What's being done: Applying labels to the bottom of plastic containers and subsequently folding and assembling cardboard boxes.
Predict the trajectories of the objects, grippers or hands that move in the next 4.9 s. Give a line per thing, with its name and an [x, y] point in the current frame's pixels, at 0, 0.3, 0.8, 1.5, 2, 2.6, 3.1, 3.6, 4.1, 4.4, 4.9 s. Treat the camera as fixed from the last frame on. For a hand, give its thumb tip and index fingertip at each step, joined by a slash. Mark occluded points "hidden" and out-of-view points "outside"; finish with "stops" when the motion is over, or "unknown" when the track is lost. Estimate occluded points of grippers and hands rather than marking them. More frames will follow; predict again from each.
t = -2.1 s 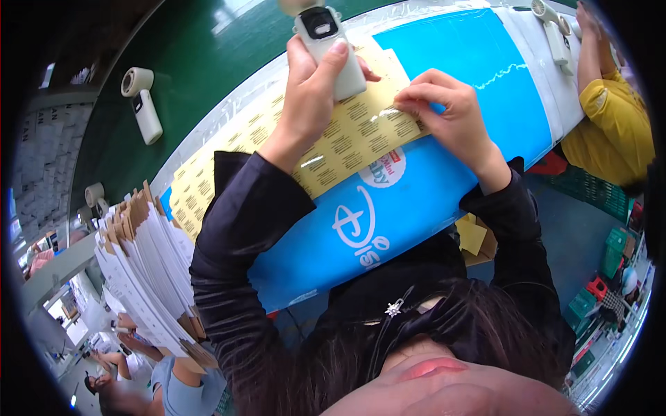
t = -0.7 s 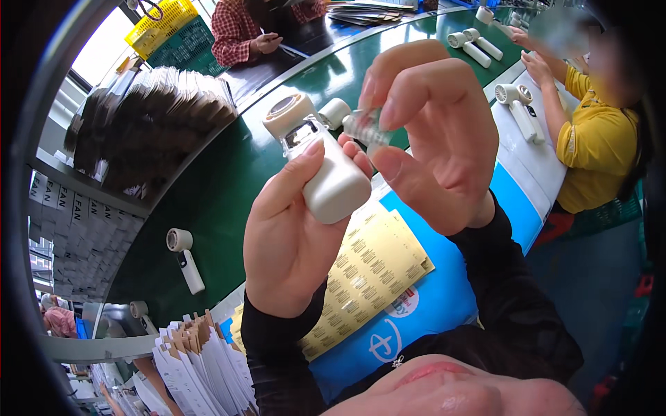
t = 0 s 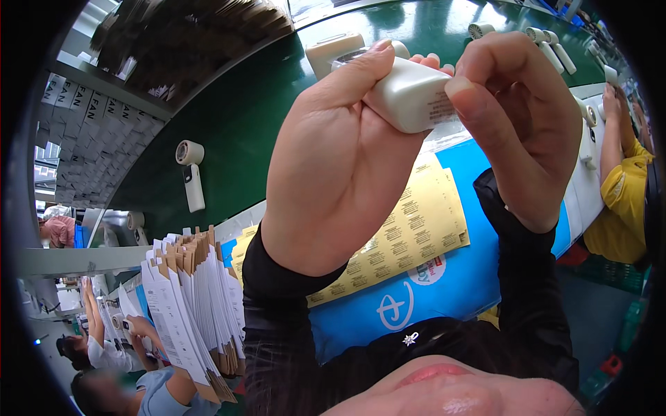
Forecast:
white handheld fan: [390, 83] [381, 100] [385, 108] [407, 105] [456, 76] [264, 93] [220, 146] stops
white handheld fan: [399, 50] [399, 50] [399, 50] [399, 50] [399, 50] [399, 50] [334, 105] [413, 152] [405, 152] [413, 154] [407, 148]
clear printed label: [442, 107] [432, 113] [428, 115] [428, 115] hidden hidden hidden hidden hidden hidden hidden
left hand: [363, 49]/[414, 56] [361, 55]/[413, 64] [363, 57]/[416, 64] [367, 61]/[414, 62] [367, 73]/[397, 71] [259, 98]/[258, 99] [355, 101]/[325, 106] [418, 141]/[417, 138] [419, 156]/[412, 146] [426, 158]/[423, 149] [423, 157]/[413, 144]
right hand: [455, 102]/[450, 68] [443, 106]/[441, 75] [440, 112]/[437, 85] [434, 115]/[434, 85] [416, 102]/[436, 63] [466, 54]/[473, 11] [459, 96]/[461, 70] [452, 212]/[450, 202] [452, 203]/[446, 198] [451, 213]/[447, 209] [456, 235]/[464, 225]

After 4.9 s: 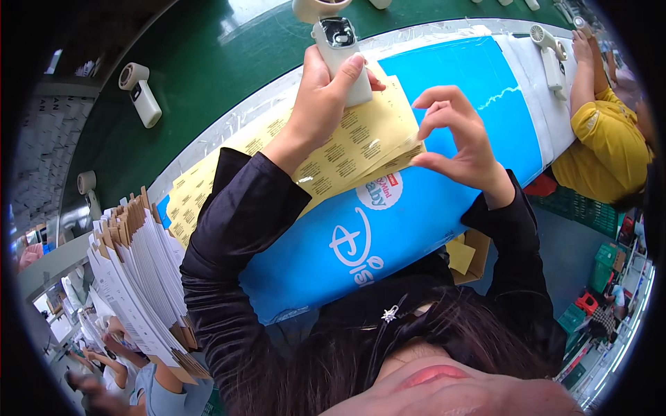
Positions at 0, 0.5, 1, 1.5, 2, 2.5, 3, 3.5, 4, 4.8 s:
white handheld fan: [339, 50] outside outside outside outside hidden [201, 17] [126, 89] stops
white handheld fan: hidden outside outside outside outside outside outside outside [266, 3] [302, 12]
left hand: [361, 60]/[349, 51] outside outside outside outside outside [209, 21]/[203, 31] [271, 10]/[255, 25] outside outside

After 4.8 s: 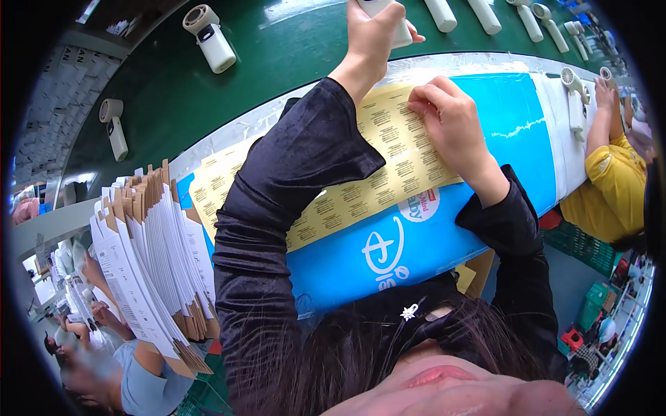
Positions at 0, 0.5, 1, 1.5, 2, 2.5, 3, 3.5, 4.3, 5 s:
white handheld fan: [387, 19] outside hidden outside [513, 6] [511, 7] [526, 10] [506, 10] outside [213, 35]
white handheld fan: [439, 12] [439, 12] [439, 12] [439, 12] [439, 12] [439, 12] [439, 12] [439, 12] [439, 12] [291, 16]
clear printed label: hidden hidden [568, 2] [546, 20] [514, 47] [502, 47] [495, 49] [489, 46] hidden hidden
left hand: [404, 7]/[401, 8] [387, 7]/[383, 8] outside outside outside outside outside outside outside [307, 13]/[276, 13]
right hand: [416, 102]/[413, 98] [421, 119]/[422, 105] unknown

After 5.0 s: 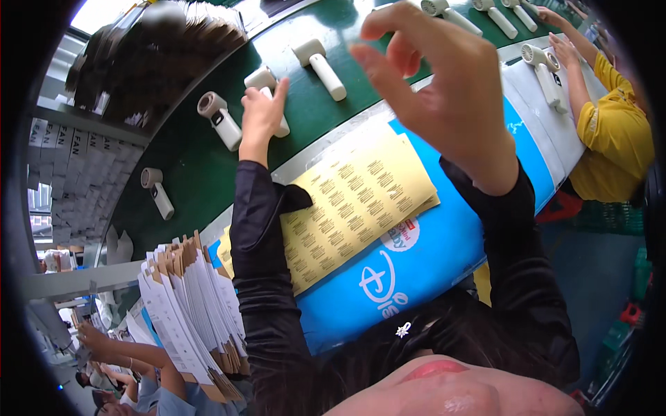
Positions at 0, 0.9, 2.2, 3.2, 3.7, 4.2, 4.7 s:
white handheld fan: [268, 99] [265, 102] [291, 99] [261, 119] [226, 141] [271, 86] [236, 127]
white handheld fan: [321, 69] [321, 69] [321, 69] [321, 69] [321, 69] [321, 69] [229, 128]
left hand: [281, 92]/[259, 96] [256, 78]/[261, 78] [287, 57]/[320, 46] [295, 63]/[319, 50] [294, 65]/[317, 54] [280, 85]/[275, 83] [226, 134]/[202, 128]
right hand: [363, 55]/[369, 40] [385, 158]/[383, 156] [326, 86]/[328, 63] [323, 86]/[342, 71] [321, 99]/[342, 43] [341, 60]/outside [384, 50]/[404, 1]

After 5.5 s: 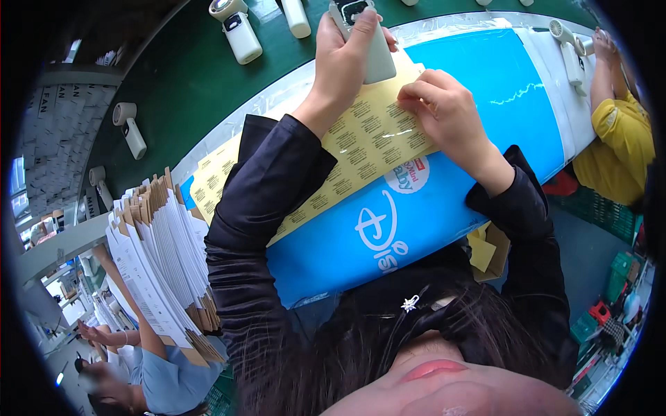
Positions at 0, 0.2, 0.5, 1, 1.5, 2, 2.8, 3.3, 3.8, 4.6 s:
white handheld fan: [364, 36] [362, 36] [341, 22] hidden outside outside outside [170, 77] stops
white handheld fan: [295, 16] [295, 16] [295, 16] [295, 16] [295, 16] [295, 16] [295, 16] [205, 37] [259, 21] [375, 43]
clear printed label: hidden hidden [414, 113] outside outside outside hidden hidden hidden hidden
left hand: [376, 2]/[377, 6] [378, 7]/[378, 9] outside outside outside outside outside [221, 43]/[199, 45] outside [391, 27]/[387, 24]
right hand: [410, 98]/[407, 97] [408, 102]/[406, 102] [411, 113]/[411, 92] outside outside outside outside outside [409, 94]/[404, 87] [418, 138]/[421, 120]

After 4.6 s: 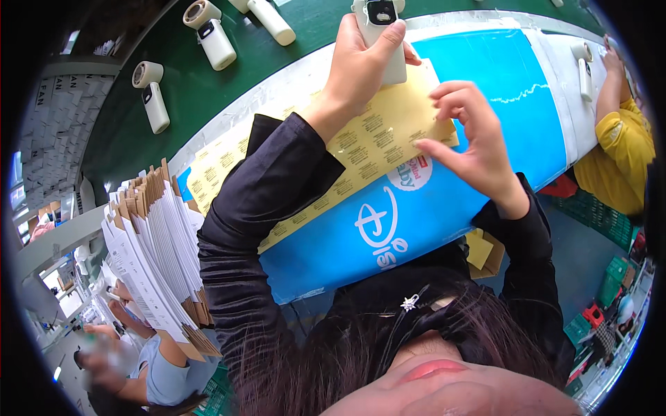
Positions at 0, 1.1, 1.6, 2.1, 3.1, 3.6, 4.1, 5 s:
white handheld fan: [383, 36] outside outside outside [234, 20] [211, 49] stops
white handheld fan: [268, 19] [268, 19] [268, 19] [268, 19] [253, 21] [387, 57] [387, 56] outside
clear printed label: hidden hidden hidden hidden hidden hidden [412, 164] outside
left hand: [400, 20]/[395, 17] outside outside outside outside [407, 43]/[407, 36] [407, 42]/[405, 35] outside
right hand: [422, 135]/[427, 117] outside outside unknown

